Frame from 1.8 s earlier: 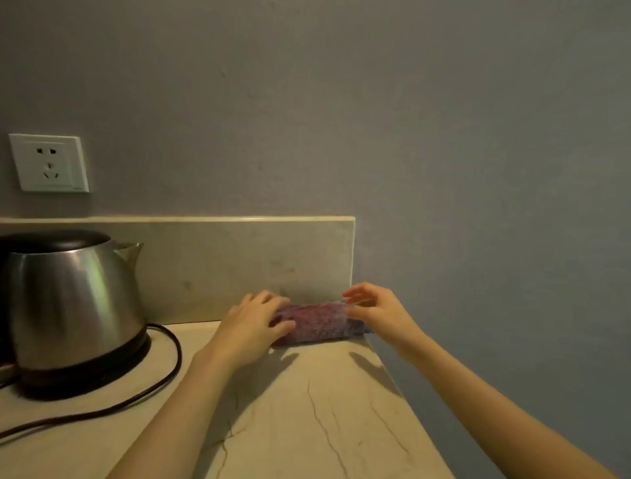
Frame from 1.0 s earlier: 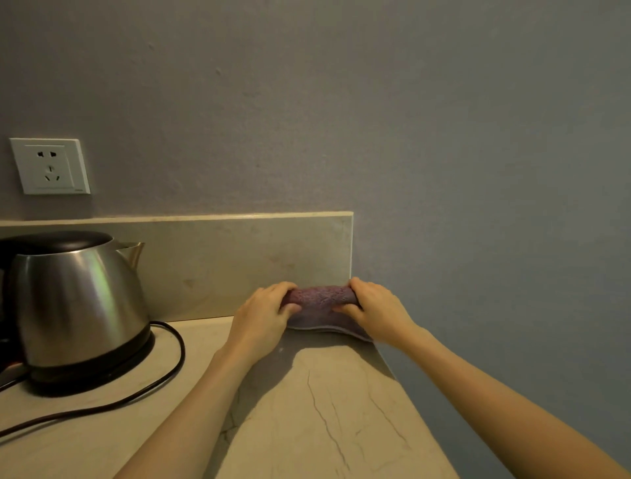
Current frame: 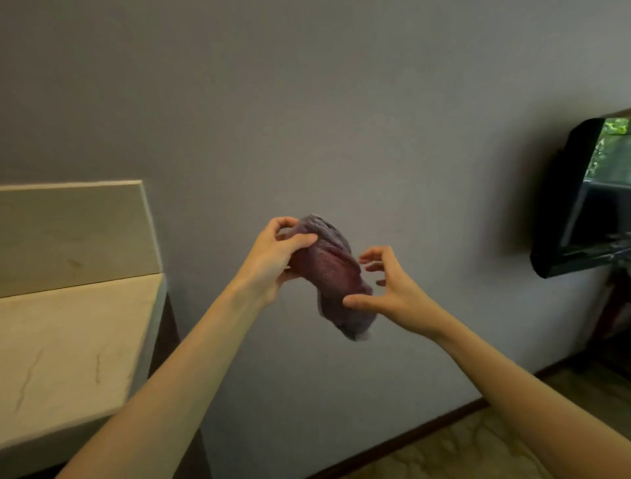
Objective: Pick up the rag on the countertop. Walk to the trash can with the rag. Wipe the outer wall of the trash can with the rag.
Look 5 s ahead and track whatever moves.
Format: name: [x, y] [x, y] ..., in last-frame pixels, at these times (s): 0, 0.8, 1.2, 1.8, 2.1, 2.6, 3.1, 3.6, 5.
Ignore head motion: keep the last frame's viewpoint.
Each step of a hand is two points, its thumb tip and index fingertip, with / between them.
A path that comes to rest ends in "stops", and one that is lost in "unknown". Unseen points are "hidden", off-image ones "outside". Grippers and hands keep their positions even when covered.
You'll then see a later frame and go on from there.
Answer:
purple-gray folded rag: [332, 277] [430, 352] [460, 358] [561, 416] [579, 448] outside outside outside outside
left hand: [315, 238]/[302, 225] [431, 306]/[422, 293] [452, 326]/[451, 314] [472, 387]/[484, 389] [471, 411]/[483, 413] outside outside outside outside
right hand: [342, 301]/[356, 260] [419, 333]/[418, 320] [445, 349]/[443, 343] [545, 397]/[539, 385] [559, 414]/[552, 415] outside/[509, 478] outside outside outside

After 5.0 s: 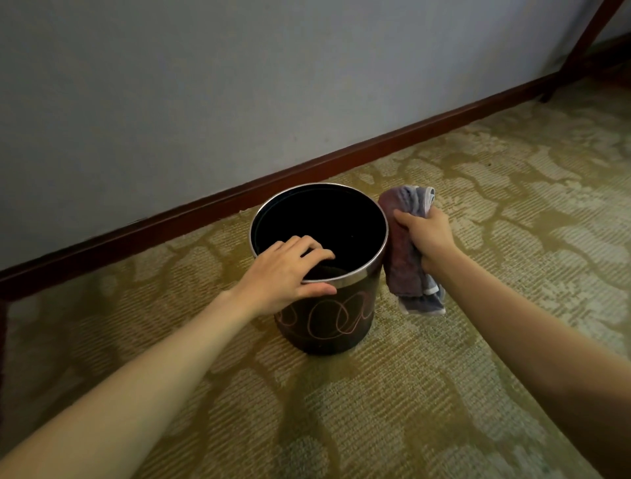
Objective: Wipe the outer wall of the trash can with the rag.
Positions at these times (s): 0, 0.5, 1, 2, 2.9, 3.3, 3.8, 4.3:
purple-gray folded rag: [409, 249] [380, 190] [364, 161] [356, 261] [353, 213] [347, 258] [363, 289] [345, 187]
black trash can with silver rim: [321, 270] [309, 249] [309, 240] [306, 240] [311, 245] [304, 244] [311, 246] [314, 240]
left hand: [334, 285]/[333, 252] [285, 190]/[285, 180] [275, 172]/[275, 150] [268, 182]/[270, 152] [269, 184]/[287, 159] [261, 185]/[274, 160] [250, 206]/[256, 177] [253, 194]/[261, 162]
right hand: [392, 209]/[404, 212] [370, 173]/[379, 151] [366, 172]/[359, 152] [377, 269]/[337, 249] [368, 216]/[335, 196] [344, 266]/[319, 256] [355, 308]/[332, 293] [353, 195]/[327, 171]

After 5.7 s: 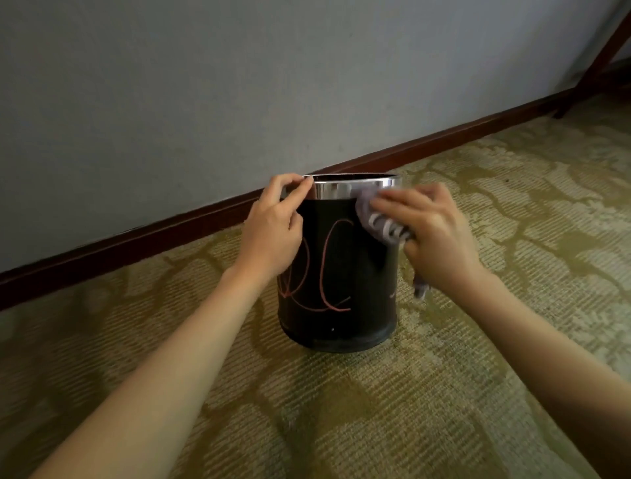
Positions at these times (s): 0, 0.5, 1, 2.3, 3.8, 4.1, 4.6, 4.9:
purple-gray folded rag: [388, 223] [383, 350] [377, 240] [370, 362] [416, 358] [407, 326] [405, 249] [382, 213]
black trash can with silver rim: [338, 264] [335, 264] [338, 265] [343, 273] [363, 281] [351, 267] [318, 270] [311, 271]
left hand: [294, 207]/[308, 175] [273, 206]/[297, 177] [292, 209]/[311, 177] [290, 227]/[313, 198] [329, 298]/[333, 285] [308, 248]/[322, 243] [281, 209]/[295, 200] [272, 205]/[285, 198]
right hand: [402, 223]/[377, 198] [365, 360]/[345, 354] [389, 246]/[364, 220] [375, 348]/[343, 336] [412, 352]/[392, 343] [412, 327]/[389, 311] [420, 240]/[399, 215] [391, 205]/[364, 178]

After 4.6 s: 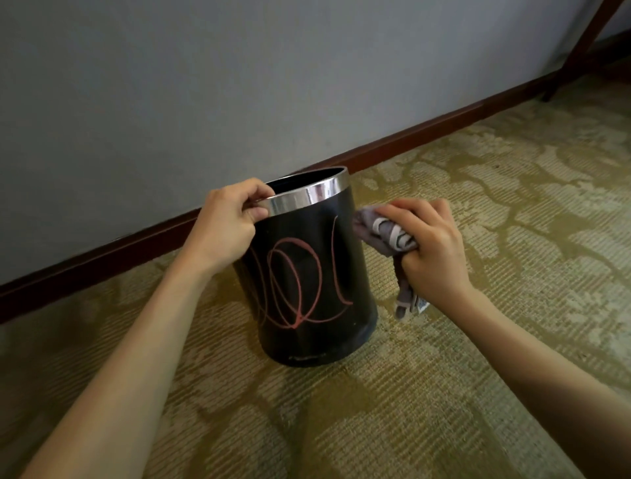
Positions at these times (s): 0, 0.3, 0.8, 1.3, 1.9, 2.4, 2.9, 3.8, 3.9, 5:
purple-gray folded rag: [391, 242] [367, 207] [355, 294] [337, 239] [349, 195] [365, 239] [356, 237] [380, 223] [385, 223] [354, 289]
black trash can with silver rim: [306, 268] [299, 269] [286, 258] [293, 260] [296, 257] [293, 266] [297, 268] [293, 267] stops
left hand: [264, 209]/[277, 199] [255, 205]/[268, 197] [231, 193]/[242, 183] [237, 195]/[249, 185] [259, 190]/[266, 180] [253, 200]/[259, 191] [254, 199]/[263, 192] [252, 198]/[261, 190] stops
right hand: [406, 232]/[383, 208] [376, 199]/[347, 172] [360, 285]/[328, 281] [341, 235]/[314, 226] [361, 184]/[347, 160] [363, 211]/[348, 187] [347, 224]/[354, 204] [375, 205]/[408, 163] [382, 216]/[386, 155] [386, 282]/[330, 271]

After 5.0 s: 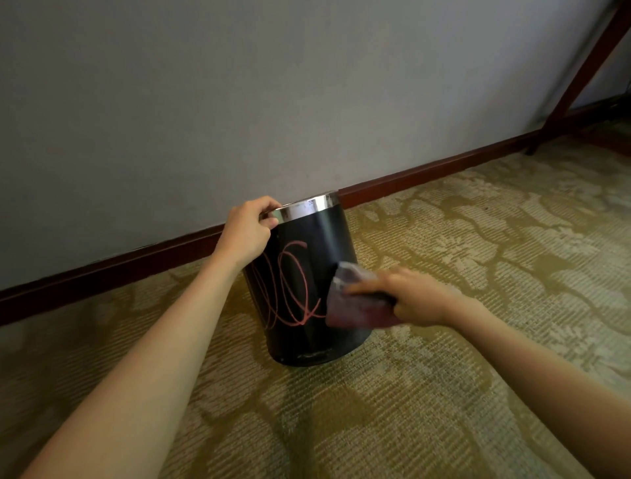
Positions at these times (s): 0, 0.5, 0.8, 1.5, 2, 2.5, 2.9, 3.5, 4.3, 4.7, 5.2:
purple-gray folded rag: [361, 299] [347, 297] [359, 299] [361, 299] [364, 232] [340, 244] [369, 336] [346, 319] [354, 323] [364, 319] [365, 241]
black trash can with silver rim: [307, 279] [311, 282] [311, 280] [309, 279] [311, 277] [306, 274] [303, 277] [305, 280] [310, 278] [315, 277] [325, 282]
left hand: [275, 219]/[285, 213] [291, 223]/[300, 217] [288, 223]/[294, 214] [283, 218]/[289, 210] [281, 215]/[290, 209] [272, 213]/[281, 206] [276, 217]/[283, 212] [287, 221]/[292, 212] [297, 217]/[299, 196] [274, 226]/[279, 207] [289, 234]/[285, 217]
right hand: [388, 295]/[341, 283] [368, 312]/[331, 294] [381, 295]/[342, 292] [393, 290]/[341, 289] [354, 253]/[391, 200] [349, 259]/[344, 228] [375, 331]/[347, 317] [359, 334]/[330, 320] [371, 338]/[343, 323] [377, 333]/[352, 314] [384, 249]/[367, 219]

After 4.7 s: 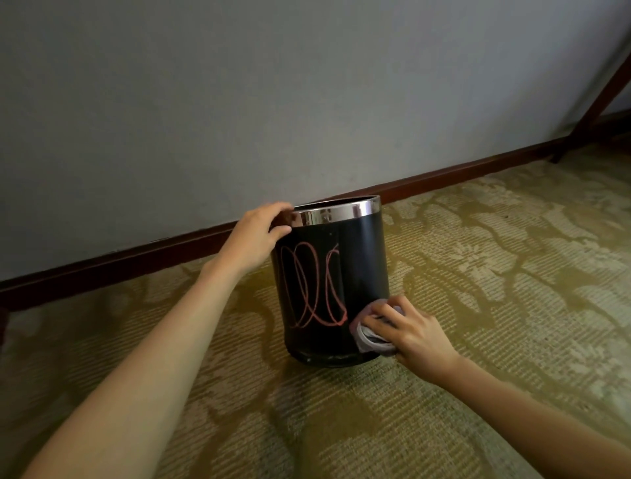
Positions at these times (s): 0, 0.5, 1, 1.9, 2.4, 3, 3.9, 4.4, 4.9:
purple-gray folded rag: [378, 327] [382, 247] [378, 280] [372, 263] [368, 278] [381, 332] [360, 270] [379, 322] [384, 293]
black trash can with silver rim: [329, 281] [339, 287] [334, 282] [341, 282] [332, 276] [334, 278] [334, 275] [336, 279] [336, 294]
left hand: [289, 227]/[296, 208] [304, 235]/[302, 219] [301, 232]/[293, 218] [317, 233]/[307, 222] [295, 229]/[286, 217] [303, 234]/[292, 220] [306, 229]/[296, 218] [313, 234]/[304, 223] [332, 242]/[326, 230]
right hand: [390, 342]/[365, 321] [402, 256]/[387, 224] [397, 283]/[378, 257] [392, 274]/[370, 245] [389, 282]/[361, 256] [370, 366]/[345, 346] [381, 272]/[355, 244] [367, 345]/[341, 326] [404, 300]/[377, 275]

